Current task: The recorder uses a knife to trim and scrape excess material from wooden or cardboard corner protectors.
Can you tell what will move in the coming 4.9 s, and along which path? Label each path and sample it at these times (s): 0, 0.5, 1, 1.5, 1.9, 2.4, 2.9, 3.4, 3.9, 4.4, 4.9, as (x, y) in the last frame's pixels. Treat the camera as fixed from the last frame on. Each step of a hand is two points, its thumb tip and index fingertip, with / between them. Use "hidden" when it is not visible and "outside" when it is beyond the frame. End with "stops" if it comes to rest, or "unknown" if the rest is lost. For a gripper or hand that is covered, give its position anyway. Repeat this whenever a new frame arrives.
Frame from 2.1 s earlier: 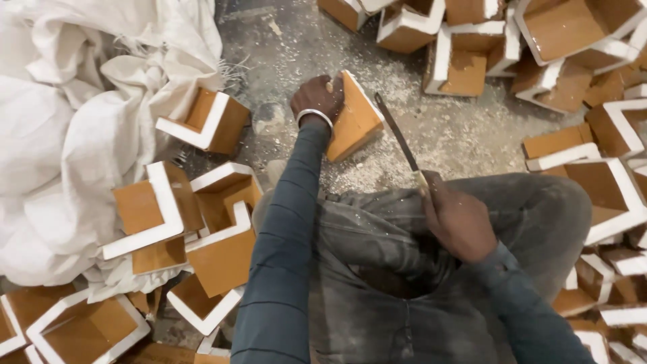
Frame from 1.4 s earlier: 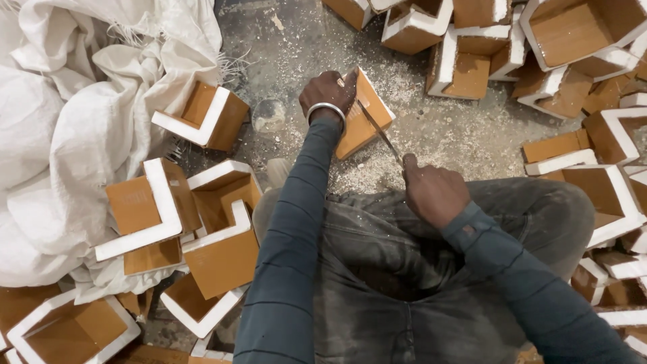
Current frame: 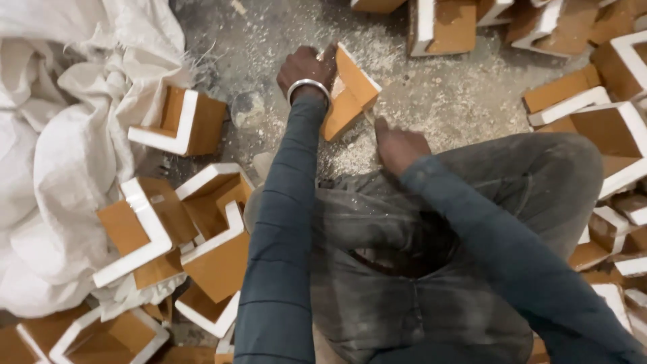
knife with cream handle: (370, 117) (375, 121) (375, 121) (372, 115) (370, 121) (382, 130) (392, 138) (378, 155) (372, 136) (358, 120) (356, 137)
cardboard and foam corner protector: (347, 91) (346, 91) (344, 94) (342, 92) (343, 101) (352, 111) (349, 116) (352, 113) (351, 108) (338, 95) (325, 101)
left hand: (331, 46)/(314, 62) (332, 49)/(313, 61) (329, 48)/(313, 62) (325, 46)/(309, 60) (322, 49)/(310, 61) (329, 60)/(322, 66) (346, 146)/(347, 107) (347, 135)/(368, 97) (363, 135)/(357, 84) (344, 128)/(331, 77) (351, 124)/(323, 71)
right hand: (383, 137)/(386, 129) (390, 149)/(388, 132) (386, 152)/(385, 130) (383, 145)/(382, 130) (379, 139)/(382, 135) (395, 148)/(396, 139) (383, 138)/(378, 121) (369, 147)/(370, 142) (370, 154)/(373, 149) (365, 140)/(369, 139) (369, 142)/(371, 132)

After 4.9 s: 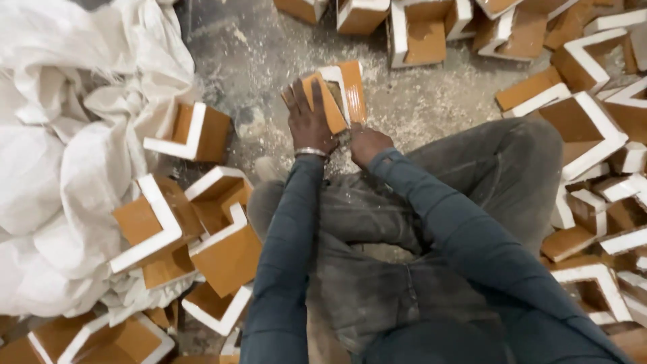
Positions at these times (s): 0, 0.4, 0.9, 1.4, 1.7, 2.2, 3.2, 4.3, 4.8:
knife with cream handle: (346, 135) (358, 138) (356, 143) (382, 135) (377, 134) (366, 122) stops
cardboard and foam corner protector: (315, 103) (319, 104) (314, 103) (311, 98) (313, 89) (326, 90) (297, 81) outside outside
L-shaped foam and cardboard offcut: (350, 89) (350, 89) (350, 89) (350, 89) (350, 89) (363, 69) (439, 86) hidden hidden
left hand: (341, 124)/(312, 76) (339, 121)/(310, 78) (332, 121)/(300, 76) (326, 117)/(295, 74) (338, 106)/(296, 65) (340, 116)/(318, 62) (315, 103)/(266, 73) outside (361, 110)/(337, 89)
right hand: (357, 139)/(360, 132) (370, 151)/(375, 146) (372, 161)/(374, 155) (379, 143)/(383, 133) (372, 138)/(387, 97) (366, 128)/(352, 77) (378, 133)/(389, 109) (516, 159)/(556, 139) outside

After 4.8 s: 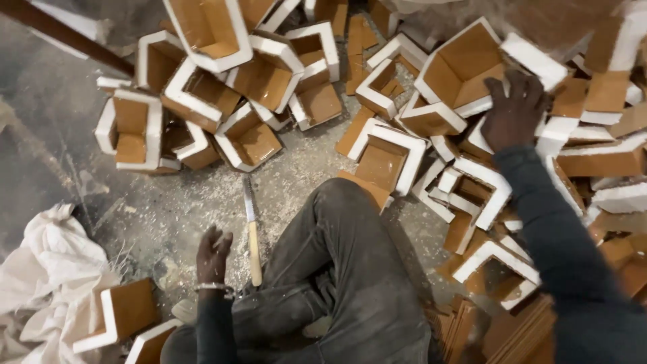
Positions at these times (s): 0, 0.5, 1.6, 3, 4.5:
knife with cream handle: (252, 227) (252, 227) (254, 224) (227, 241) (233, 243)
cardboard and foam corner protector with shiny tape: (531, 69) (452, 55) (189, 275) (176, 254) (181, 256)
left hand: (231, 236)/(212, 225) (249, 257)/(239, 254) (214, 278)/(194, 270) (201, 255)/(196, 247) (203, 255)/(202, 245)
right hand: (502, 107)/(493, 86) (483, 88)/(501, 77) (260, 246)/(254, 220) (243, 257)/(241, 246) (248, 254)/(246, 239)

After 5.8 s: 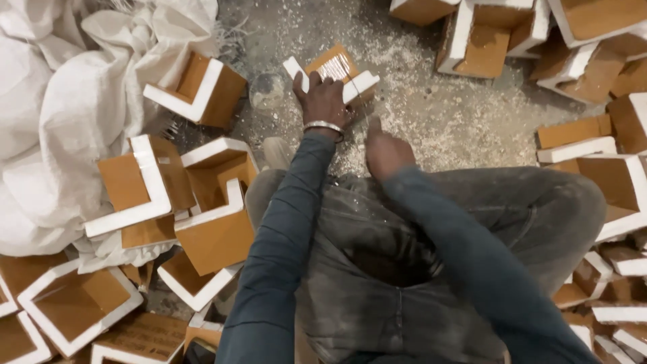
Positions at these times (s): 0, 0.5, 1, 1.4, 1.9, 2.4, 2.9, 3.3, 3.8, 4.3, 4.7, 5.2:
knife with cream handle: (368, 116) (376, 136) (372, 125) (357, 100) (357, 99) (360, 104) (365, 103) (371, 137) (376, 143) (379, 133) (376, 137) (379, 144)
cardboard and foam corner protector with shiny tape: (332, 79) (332, 81) (330, 80) (330, 75) (331, 74) (334, 76) (341, 77) (358, 128) (355, 123) (365, 113) (370, 116) (374, 117)
left hand: (342, 97)/(340, 93) (344, 108)/(338, 96) (346, 111)/(336, 97) (347, 107)/(338, 96) (338, 99)/(338, 92) (341, 97)/(341, 93) (352, 106)/(346, 93) (356, 129)/(342, 112) (386, 91)/(354, 93) (391, 81)/(357, 84) (388, 72)/(355, 78) (391, 76)/(357, 86)
right hand: (375, 140)/(380, 129) (389, 159)/(393, 144) (381, 152)/(382, 133) (371, 125)/(374, 107) (369, 125)/(372, 109) (372, 131)/(375, 111) (372, 129)/(376, 111) (381, 153)/(385, 145) (383, 162)/(386, 154) (384, 149)/(388, 147) (384, 157)/(388, 152) (391, 150)/(392, 172)

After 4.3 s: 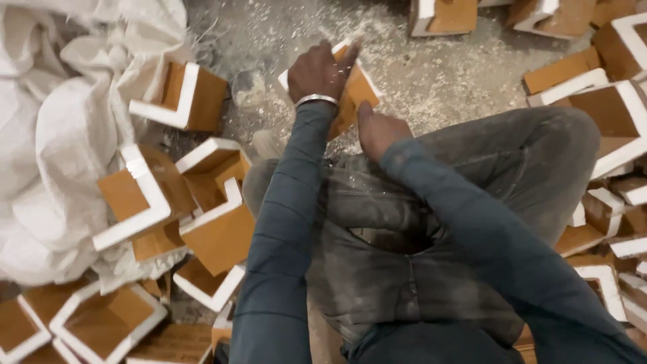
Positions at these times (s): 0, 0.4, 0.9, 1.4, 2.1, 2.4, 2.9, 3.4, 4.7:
knife with cream handle: (357, 106) (356, 111) (360, 118) (366, 112) (368, 128) (364, 114) stops
cardboard and foam corner protector with shiny tape: (339, 89) (344, 91) (348, 91) (352, 88) (342, 96) (345, 90) (343, 87) (346, 87) (328, 100)
left hand: (357, 51)/(326, 62) (351, 42)/(323, 56) (356, 46)/(328, 64) (348, 39)/(324, 62) (345, 36)/(321, 57) (343, 36)/(320, 53) (339, 37)/(316, 49) (341, 38)/(318, 51) (334, 116)/(338, 79)
right hand: (365, 120)/(369, 118) (367, 129)/(371, 123) (372, 120)/(379, 143) (375, 125)/(380, 117) (383, 151)/(384, 138) (376, 130)/(377, 125) (371, 128)/(376, 125) (371, 130)/(375, 122) (383, 132)/(382, 124)

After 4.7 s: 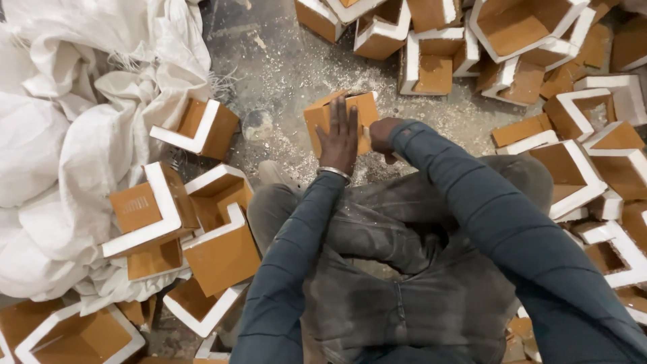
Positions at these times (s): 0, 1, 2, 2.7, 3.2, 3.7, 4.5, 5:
knife with cream handle: (368, 136) (374, 150) (371, 148) (391, 176) (521, 122) (526, 117) (484, 111) hidden
cardboard and foam corner protector with shiny tape: (340, 123) (344, 124) (341, 107) (324, 107) outside outside stops
narrow foam and cardboard offcut: hidden hidden (433, 138) (433, 138) (433, 138) (433, 138) outside hidden
left hand: (344, 136)/(353, 104) (346, 134)/(355, 104) (348, 133)/(351, 95) (338, 122)/(309, 95) (383, 26)/outside (470, 71)/(442, 30) (349, 14)/(344, 21) outside
right hand: (387, 154)/(386, 148) (373, 154)/(373, 148) (370, 160)/(372, 149) (399, 189)/(399, 170) (505, 153)/(510, 144) (508, 154)/(513, 146) (476, 153)/(492, 128) (481, 156)/(494, 134)

